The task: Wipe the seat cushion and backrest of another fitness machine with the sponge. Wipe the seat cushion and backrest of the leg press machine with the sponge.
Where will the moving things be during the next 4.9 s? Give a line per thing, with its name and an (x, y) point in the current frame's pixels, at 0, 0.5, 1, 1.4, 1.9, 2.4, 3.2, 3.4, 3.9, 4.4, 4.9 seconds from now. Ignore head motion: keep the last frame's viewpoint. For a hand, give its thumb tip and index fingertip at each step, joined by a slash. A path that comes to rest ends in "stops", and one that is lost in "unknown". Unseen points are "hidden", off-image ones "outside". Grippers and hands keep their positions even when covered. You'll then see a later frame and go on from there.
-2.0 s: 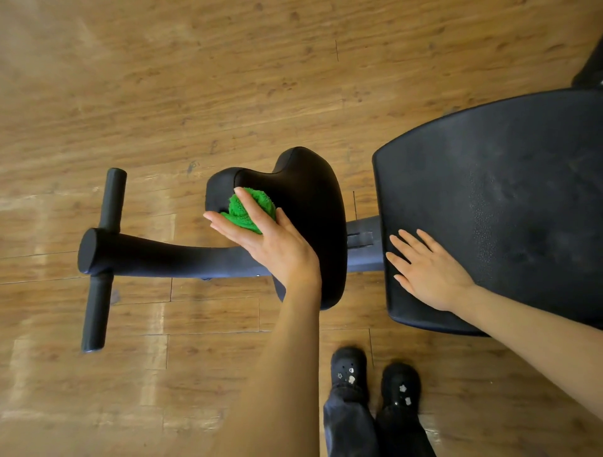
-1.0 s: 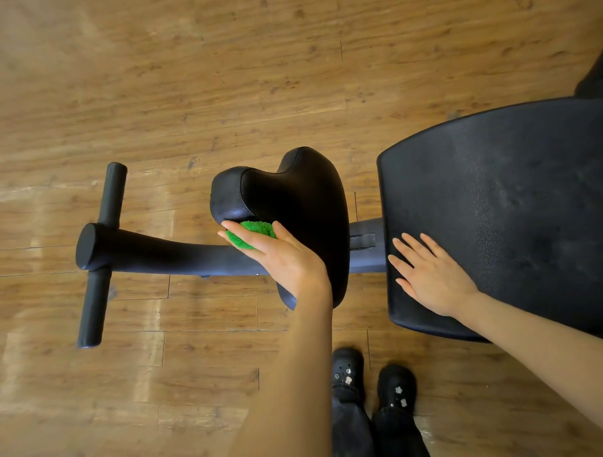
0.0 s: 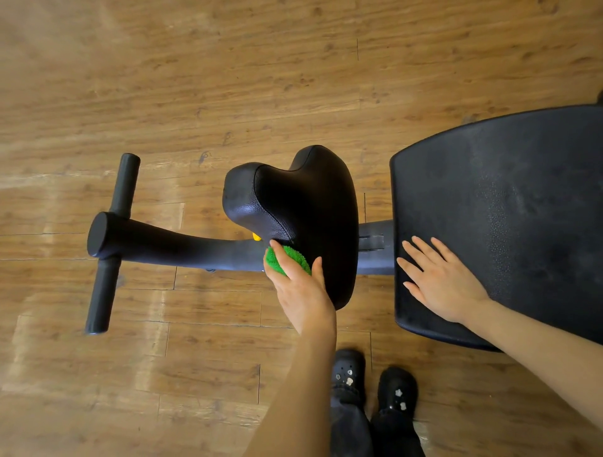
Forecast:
green sponge: (287, 261) (292, 280) (314, 204) outside hidden hidden outside outside outside outside outside
left hand: (319, 256)/(271, 242) (312, 290)/(294, 256) (323, 244)/(332, 178) (149, 101)/outside unknown
right hand: (408, 281)/(412, 265) (418, 296)/(417, 272) (397, 231)/(384, 193) outside unknown

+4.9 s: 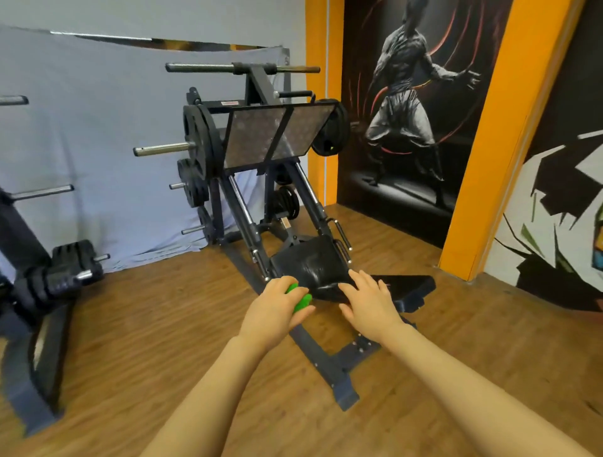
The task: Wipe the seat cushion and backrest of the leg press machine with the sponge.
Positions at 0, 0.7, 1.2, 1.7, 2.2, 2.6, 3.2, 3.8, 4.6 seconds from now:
green sponge: (299, 297) (300, 200) (305, 191) (309, 202) (311, 226) (322, 236) (328, 240) stops
left hand: (313, 317)/(306, 298) (304, 206)/(305, 199) (306, 195)/(307, 193) (309, 204)/(314, 202) (309, 229)/(311, 227) (322, 238)/(325, 235) (329, 244)/(332, 240) stops
right hand: (342, 307)/(340, 287) (318, 208)/(321, 201) (316, 198)/(321, 195) (318, 209)/(324, 208) (315, 235)/(323, 234) (326, 248)/(334, 249) stops

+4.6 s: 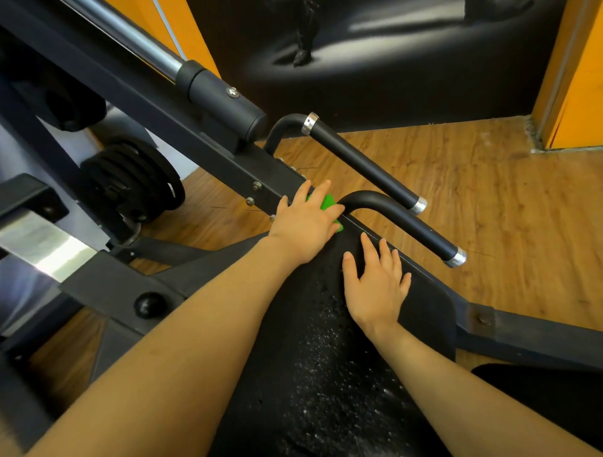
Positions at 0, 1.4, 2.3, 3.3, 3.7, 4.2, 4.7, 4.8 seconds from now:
green sponge: (327, 211) (317, 205) (309, 206) (299, 208) (275, 244) (330, 218) (330, 238) (326, 249)
left hand: (337, 227)/(342, 205) (318, 211)/(325, 188) (310, 215)/(318, 184) (300, 213)/(300, 181) (278, 259)/(285, 219) (336, 232)/(341, 201) (335, 246)/(344, 221) (330, 258)/(342, 233)
right hand: (348, 252)/(366, 233) (348, 251)/(366, 232) (349, 252)/(366, 232) (349, 253)/(366, 233) (349, 253)/(366, 233) (348, 252)/(364, 232) (366, 272)/(377, 252) (367, 276)/(379, 254)

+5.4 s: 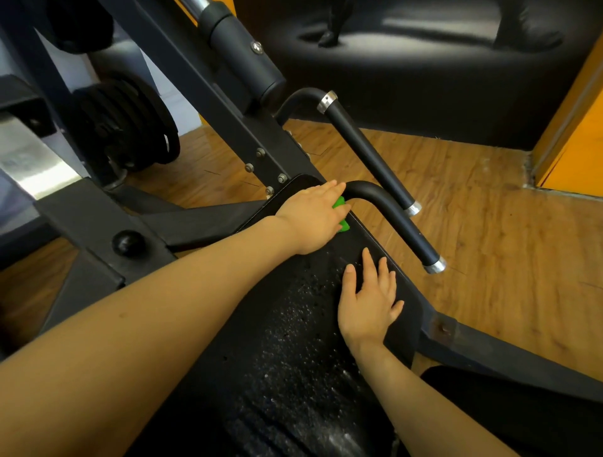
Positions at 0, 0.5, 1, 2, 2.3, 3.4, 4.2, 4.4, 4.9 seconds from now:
green sponge: (339, 213) (315, 244) (349, 220) (352, 234) (342, 247) (341, 263) (353, 229) (354, 236) (352, 260)
left hand: (341, 220)/(351, 196) (314, 254)/(330, 226) (351, 224)/(362, 202) (354, 242)/(367, 218) (343, 253)/(361, 229) (323, 224)/(337, 201) (318, 221)/(331, 201) stops
right hand: (351, 265)/(366, 247) (351, 266)/(367, 248) (351, 265)/(367, 247) (352, 267)/(367, 248) (361, 282)/(376, 264) (370, 258)/(373, 239) (348, 217)/(356, 210) (348, 228)/(357, 216) (343, 252)/(357, 234)

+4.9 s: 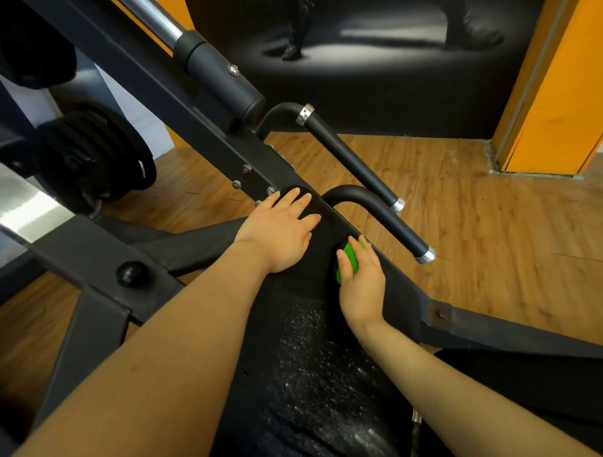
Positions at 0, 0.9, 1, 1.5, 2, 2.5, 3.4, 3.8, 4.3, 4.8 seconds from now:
green sponge: (350, 261) (372, 251) (373, 252) (354, 246) (376, 266) (361, 258) (350, 268) (363, 288) (333, 275) (372, 300)
right hand: (340, 254)/(350, 236) (361, 250)/(368, 234) (363, 250)/(369, 235) (343, 246)/(349, 228) (367, 264)/(373, 250) (351, 258)/(358, 240) (337, 266)/(341, 244) (349, 286)/(355, 260) (321, 274)/(327, 250) (361, 297)/(369, 277)

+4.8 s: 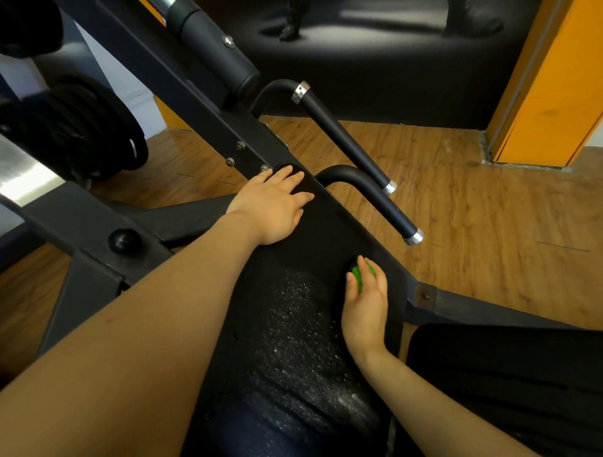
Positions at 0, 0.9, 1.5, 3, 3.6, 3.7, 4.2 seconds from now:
green sponge: (361, 277) (358, 277) (399, 276) (377, 266) (383, 257) (382, 263) (377, 290)
left hand: (304, 205)/(315, 186) (304, 205)/(315, 186) (307, 206)/(315, 187) (351, 244)/(361, 225) stops
right hand: (350, 274)/(359, 255) (348, 277)/(355, 255) (395, 270)/(401, 260) (369, 264)/(379, 244) (375, 247)/(378, 238) (376, 255)/(381, 243) (366, 284)/(373, 266)

